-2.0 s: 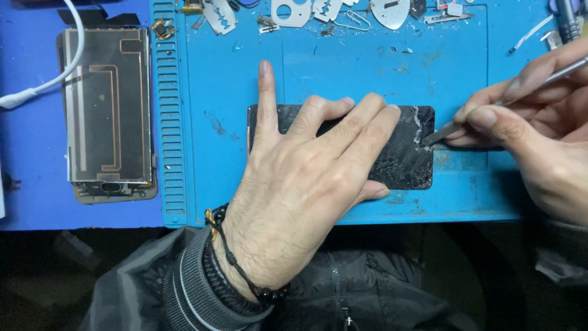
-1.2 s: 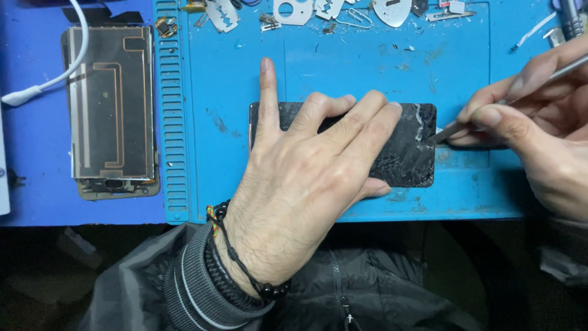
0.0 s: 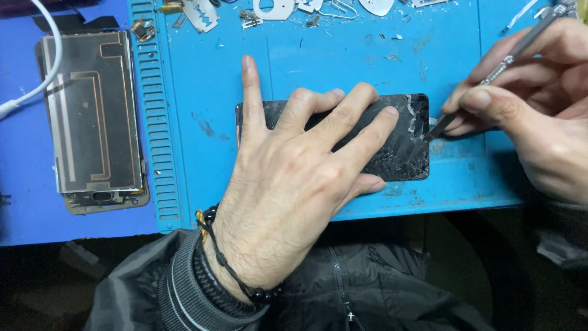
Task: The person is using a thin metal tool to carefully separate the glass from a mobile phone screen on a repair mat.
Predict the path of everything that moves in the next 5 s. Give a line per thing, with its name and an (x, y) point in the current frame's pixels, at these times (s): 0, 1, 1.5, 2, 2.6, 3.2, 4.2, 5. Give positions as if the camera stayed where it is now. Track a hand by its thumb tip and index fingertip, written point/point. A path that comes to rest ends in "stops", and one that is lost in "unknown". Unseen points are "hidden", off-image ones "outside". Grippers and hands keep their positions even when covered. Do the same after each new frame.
right hand: (472, 90)/(493, 55) (470, 84)/(487, 57) (474, 84)/(492, 59) (459, 104)/(470, 80) (462, 101)/(477, 80) (466, 95)/(478, 78) (463, 98)/(477, 81) (463, 99)/(478, 77)

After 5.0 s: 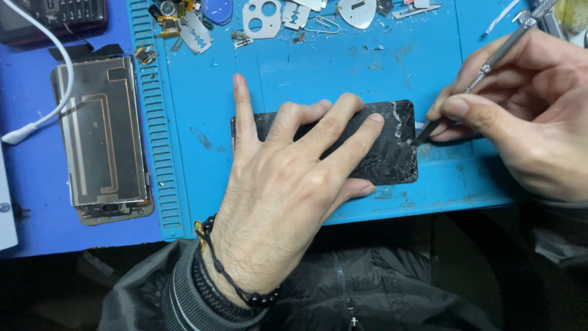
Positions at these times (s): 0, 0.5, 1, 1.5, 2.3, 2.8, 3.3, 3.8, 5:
thin metal blade tool: (483, 72) (483, 78) (490, 70) (495, 67) (488, 69) (490, 66) (491, 72) (490, 74) (493, 80)
left hand: (370, 192)/(378, 121) (370, 194)/(378, 121) (371, 194)/(380, 121) (370, 194)/(379, 121) (370, 194)/(379, 121) (369, 193)/(377, 120) (364, 192)/(369, 122) stops
right hand: (450, 103)/(463, 81) (447, 109)/(462, 91) (457, 94)/(472, 71) (461, 91)/(476, 68) (453, 97)/(466, 76) (453, 93)/(469, 72) (452, 102)/(466, 79) (452, 102)/(467, 76) (459, 98)/(475, 74)

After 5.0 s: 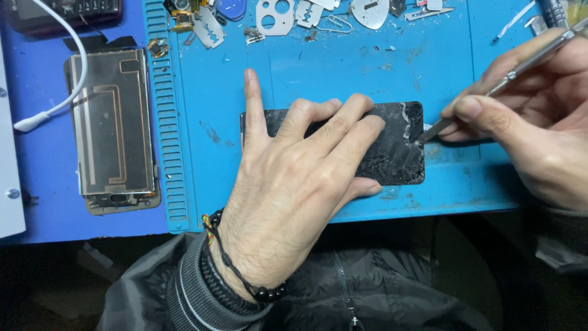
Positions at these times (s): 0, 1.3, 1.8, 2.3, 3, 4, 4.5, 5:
thin metal blade tool: (503, 83) (516, 84) (541, 154) (533, 177) (527, 173) (522, 167) (526, 165) (520, 168)
left hand: (371, 191)/(376, 120) (372, 192)/(371, 138) (373, 191)/(378, 125) (371, 183)/(376, 121) (370, 180)/(376, 119) stops
right hand: (468, 100)/(485, 76) (475, 104)/(493, 77) (503, 156)/(531, 128) (488, 169)/(506, 162) (488, 170)/(514, 156) (480, 162)/(502, 146) (487, 167)/(506, 147) (475, 163)/(489, 154)

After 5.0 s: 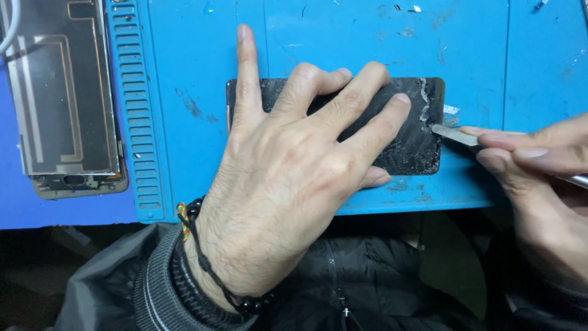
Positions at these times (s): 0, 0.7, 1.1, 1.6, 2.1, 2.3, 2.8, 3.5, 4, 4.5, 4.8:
thin metal blade tool: (547, 168) (540, 184) (535, 191) (532, 190) (532, 192) (533, 190) (541, 173) (538, 172) (543, 171) (541, 166) (542, 171)
right hand: (494, 158)/(513, 149) (479, 165)/(508, 154) (477, 167)/(513, 166) (466, 164)/(502, 161) (469, 179)/(493, 160) (474, 169)/(508, 161) (491, 160)/(484, 155) (485, 157)/(502, 157) (486, 157)/(478, 149) (482, 153)/(502, 159) (486, 155)/(489, 162)

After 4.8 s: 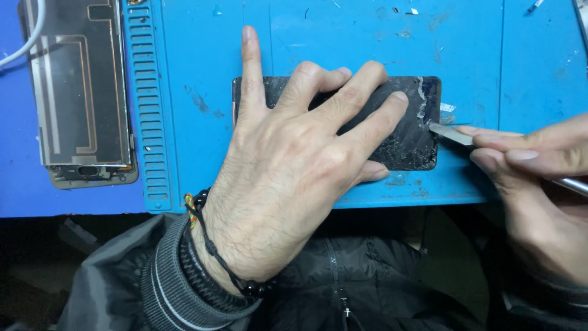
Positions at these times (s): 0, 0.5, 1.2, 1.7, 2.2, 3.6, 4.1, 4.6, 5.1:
thin metal blade tool: (542, 171) (538, 178) (538, 183) (541, 184) (547, 180) (578, 73) (544, 38) (532, 46) (526, 57)
left hand: (378, 172)/(399, 99) (380, 173)/(398, 98) (377, 171)/(397, 97) (378, 170)/(398, 98) (379, 171)/(399, 97) (379, 170)/(399, 108) (378, 162)/(401, 106) (383, 165)/(399, 108) (384, 164)/(398, 110)
right hand: (486, 155)/(489, 163) (478, 158)/(506, 158) (477, 165)/(492, 160) (475, 162)/(511, 155) (482, 158)/(503, 155) (554, 78)/(519, 84) (522, 45)/(507, 55) (519, 46)/(525, 21) (507, 53)/(523, 36)

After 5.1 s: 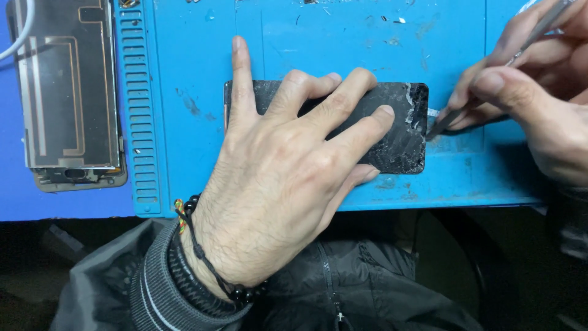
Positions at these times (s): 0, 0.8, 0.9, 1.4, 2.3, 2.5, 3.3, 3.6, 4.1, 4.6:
thin metal blade tool: (503, 68) (503, 66) (505, 68) (510, 68) (512, 64) (517, 64) (517, 70) (520, 70) (536, 58) (541, 90)
right hand: (486, 64)/(500, 49) (485, 62)/(496, 43) (483, 65)/(498, 48) (480, 71)/(496, 51) (488, 61)/(507, 36) (498, 66)/(518, 32) (480, 68)/(481, 54) (489, 65)/(497, 43) (518, 52)/(535, 19) (514, 91)/(524, 65)

